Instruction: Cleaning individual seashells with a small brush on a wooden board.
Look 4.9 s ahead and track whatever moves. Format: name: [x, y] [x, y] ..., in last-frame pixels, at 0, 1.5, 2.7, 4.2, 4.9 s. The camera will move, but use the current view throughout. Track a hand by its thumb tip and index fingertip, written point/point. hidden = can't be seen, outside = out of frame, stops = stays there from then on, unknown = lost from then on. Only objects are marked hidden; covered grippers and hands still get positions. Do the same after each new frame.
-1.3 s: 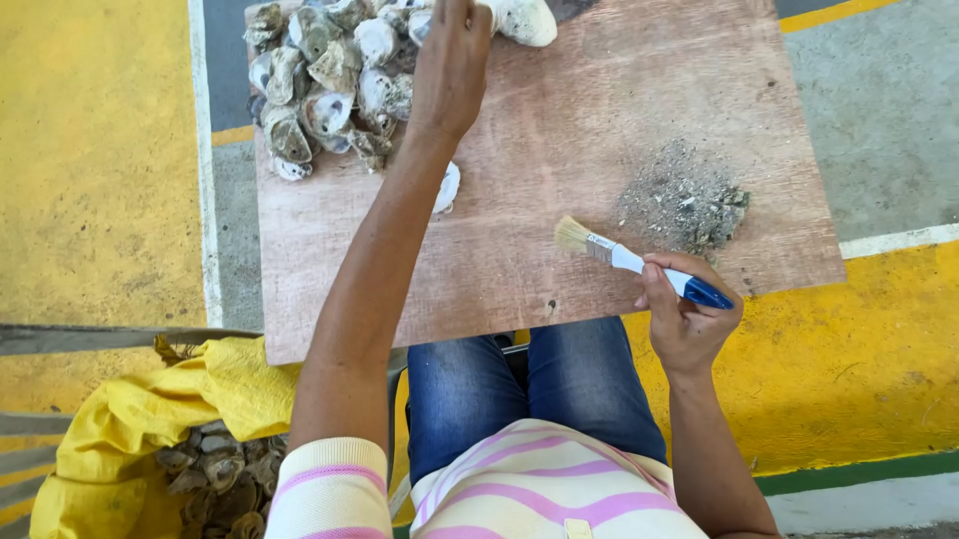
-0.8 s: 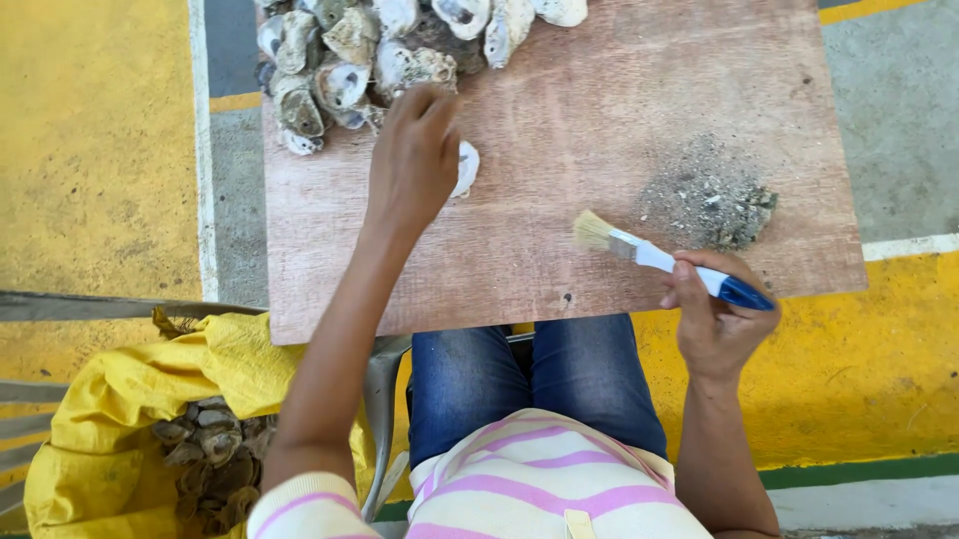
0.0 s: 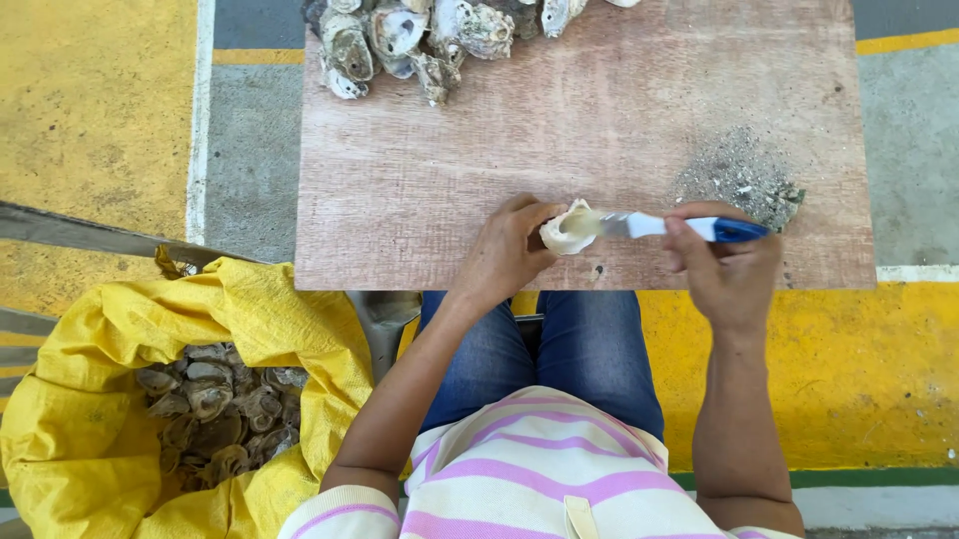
small blue and white brush: [667, 226] [748, 229] [693, 222] [672, 224] [678, 219]
white oval oyster shell: [568, 229] [569, 235] [566, 221] [579, 207] [575, 198]
left hand: [553, 256]/[561, 208] [550, 226]/[557, 204] [535, 252]/[557, 191] [563, 235]/[573, 176] [552, 211]/[547, 183]
right hand: [676, 225]/[672, 221] [763, 218]/[760, 227] [712, 217]/[709, 220] [681, 221]/[682, 214] [693, 226]/[692, 216]

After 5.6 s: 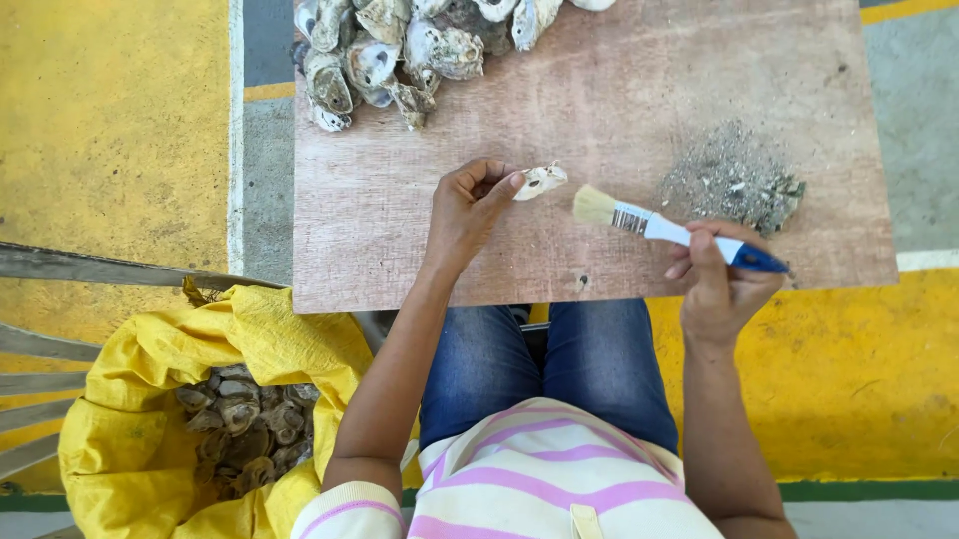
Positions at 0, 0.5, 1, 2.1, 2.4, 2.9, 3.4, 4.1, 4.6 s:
white oval oyster shell: [538, 181] [517, 33] [485, 59] stops
long beige oyster shell: hidden hidden hidden hidden hidden hidden hidden [499, 220] [487, 237]
small white oyster shell with dark spot: hidden hidden hidden hidden hidden [255, 437] [250, 408] hidden hidden
left hand: [520, 176]/[520, 178] [522, 5]/[501, 9] [374, 99]/[363, 80] [327, 389]/[303, 396] [315, 393]/[303, 399] [216, 453]/[214, 438] [206, 427]/[207, 409] [475, 214]/[486, 205] [474, 264]/[469, 215]
right hand: [705, 232]/[699, 229] [688, 233]/[685, 227] [691, 238]/[688, 232] [683, 246]/[680, 239] stops

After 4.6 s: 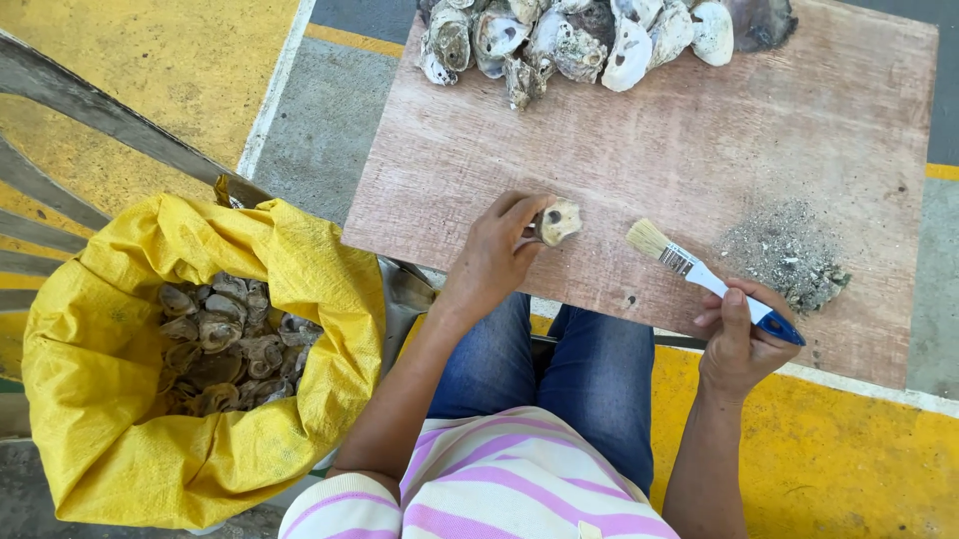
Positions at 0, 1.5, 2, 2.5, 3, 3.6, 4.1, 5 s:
small blue and white brush: [712, 281] [679, 287] [723, 277] [680, 277] [719, 275] [715, 271] [687, 269] [734, 292]
long beige oyster shell: [557, 223] [600, 249] [614, 247] [605, 248] [610, 250] [611, 253] [610, 254] [618, 259]
left hand: [534, 245]/[549, 196] [596, 276]/[592, 228] [610, 281]/[602, 232] [610, 280]/[599, 218] [606, 279]/[593, 213] [604, 284]/[598, 222] [609, 284]/[598, 223] [621, 255]/[617, 253]
right hand: [734, 291]/[731, 283] [696, 294]/[702, 287] [736, 280]/[737, 277] [697, 284]/[700, 279] [738, 273]/[741, 267] [719, 267]/[722, 267] [689, 273]/[694, 264] [766, 292]/[762, 294]

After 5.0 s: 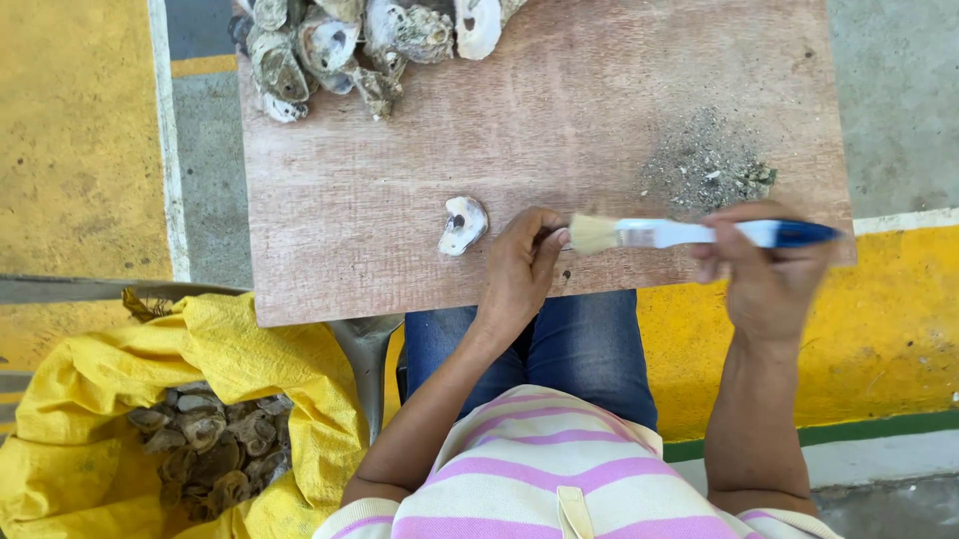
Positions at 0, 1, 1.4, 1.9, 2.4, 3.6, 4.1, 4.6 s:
small blue and white brush: [692, 234] [675, 249] [648, 235] [694, 239] [678, 232] [722, 223] [698, 232] [680, 236]
long beige oyster shell: [566, 235] [562, 230] [560, 232] [563, 219] [566, 220] [488, 197] [367, 28] [367, 28]
left hand: [568, 231]/[564, 228] [553, 237]/[556, 212] [550, 244]/[554, 208] [556, 229]/[549, 200] [555, 232]/[553, 201] [497, 207]/[498, 181] [431, 99]/[416, 70] [486, 253]/[469, 222]
right hand: [724, 226]/[721, 227] [695, 253]/[691, 244] [661, 235]/[661, 226] [721, 239]/[716, 237] [691, 237]/[690, 235] [757, 218]/[749, 222] [722, 228]/[720, 223] [703, 231]/[700, 231]

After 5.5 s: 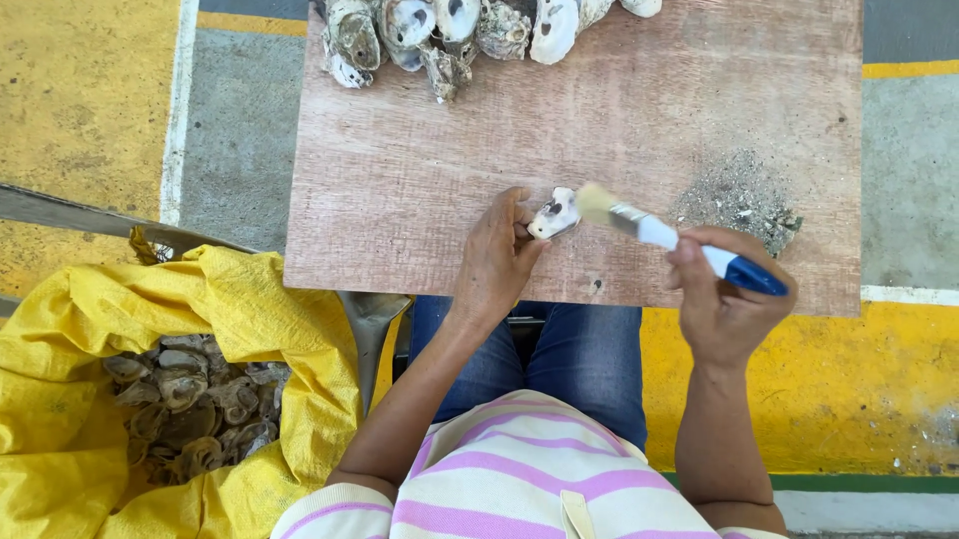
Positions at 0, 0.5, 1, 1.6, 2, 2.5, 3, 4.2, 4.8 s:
small blue and white brush: [674, 240] [629, 233] [666, 233] [655, 234] [642, 216] [690, 201] [666, 214] [677, 242] [718, 198]
small white oyster shell with dark spot: [554, 214] [559, 211] [563, 212] [565, 202] [554, 206] [560, 206] [555, 203] [560, 231] [529, 224]
left hand: [546, 244]/[526, 190] [552, 240]/[531, 195] [554, 240]/[541, 211] [545, 212]/[547, 217] [542, 212]/[542, 205] [546, 222]/[545, 207] [544, 217]/[544, 199] [555, 250]/[538, 192] [522, 247]/[500, 193]
right hand: [690, 241]/[692, 231] [636, 241]/[637, 235] [683, 230]/[679, 226] [672, 237]/[671, 229] [666, 214]/[657, 214] [706, 196]/[700, 192] [676, 210]/[673, 209] [675, 225]/[675, 228] [725, 189]/[724, 191]

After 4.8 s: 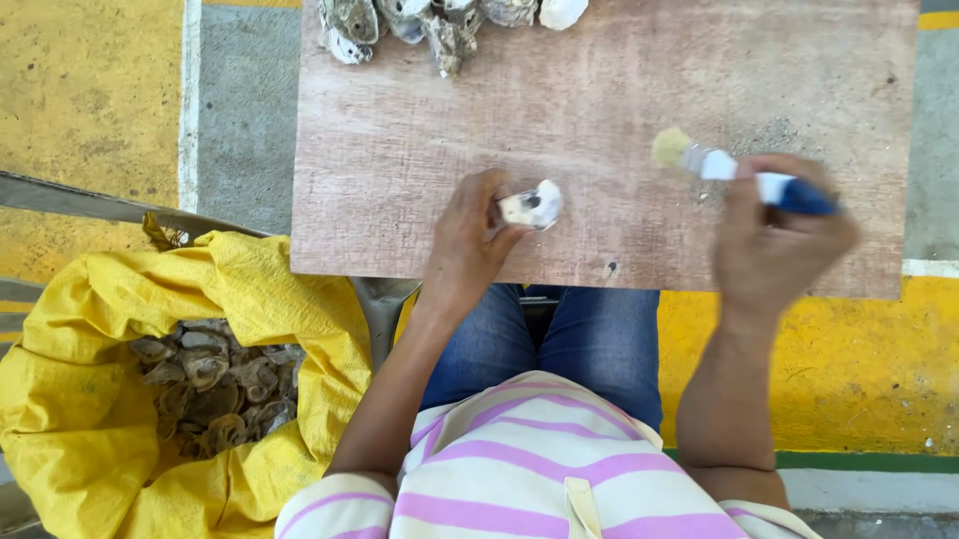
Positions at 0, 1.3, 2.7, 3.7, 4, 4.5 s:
small blue and white brush: [739, 174] [688, 210] [679, 220] [695, 236] [712, 240] [662, 224]
small white oyster shell with dark spot: [532, 205] outside outside hidden hidden hidden
round cream clam shell: hidden hidden [187, 379] [536, 194] [548, 204] [582, 191]
left hand: [526, 229]/[501, 173] outside [187, 382]/[170, 393] [531, 164]/[547, 127] [554, 163]/[551, 156] [561, 206]/[554, 169]
right hand: [747, 163]/[746, 166] [718, 211]/[712, 208] [704, 220]/[699, 219] [721, 245]/[722, 240] [732, 243]/[732, 240] [685, 223]/[685, 213]

